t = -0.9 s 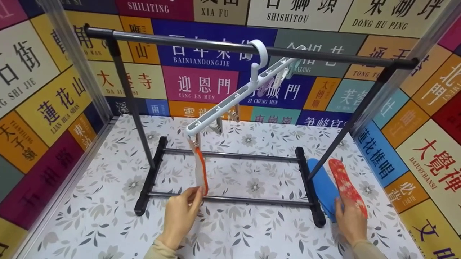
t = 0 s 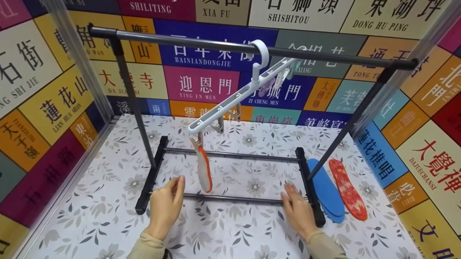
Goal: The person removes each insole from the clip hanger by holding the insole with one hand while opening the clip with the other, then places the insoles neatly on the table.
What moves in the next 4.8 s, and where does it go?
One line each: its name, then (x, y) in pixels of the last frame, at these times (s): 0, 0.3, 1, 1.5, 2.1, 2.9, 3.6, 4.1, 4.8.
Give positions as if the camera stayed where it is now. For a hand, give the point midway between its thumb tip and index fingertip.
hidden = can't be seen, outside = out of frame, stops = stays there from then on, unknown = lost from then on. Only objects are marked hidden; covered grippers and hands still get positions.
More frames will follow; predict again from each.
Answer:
orange-red insole with grey underside: (204, 170) (204, 170) (204, 170) (204, 170) (207, 172) (207, 176) (219, 177) (238, 174) (247, 170)
left hand: (188, 174) (187, 166) (187, 146) (191, 135) (206, 133) (208, 135) (206, 138) (203, 133) (201, 129)
right hand: (289, 186) (268, 184) (225, 184) (212, 181) (213, 182) (213, 183) (228, 194) (247, 197) (257, 194)

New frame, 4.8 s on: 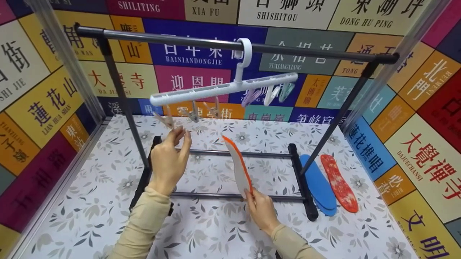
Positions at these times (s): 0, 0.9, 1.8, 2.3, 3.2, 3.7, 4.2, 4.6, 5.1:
orange-red insole with grey underside: (239, 167) (245, 176) (291, 183) (322, 191) (347, 186) (348, 175) (342, 168) (334, 177) (334, 178)
left hand: (192, 128) (204, 158) (213, 174) (216, 175) (202, 175) (196, 175) stops
right hand: (250, 190) (264, 191) (315, 199) (347, 210) (372, 201) (362, 179) (356, 170) (347, 179) (340, 186)

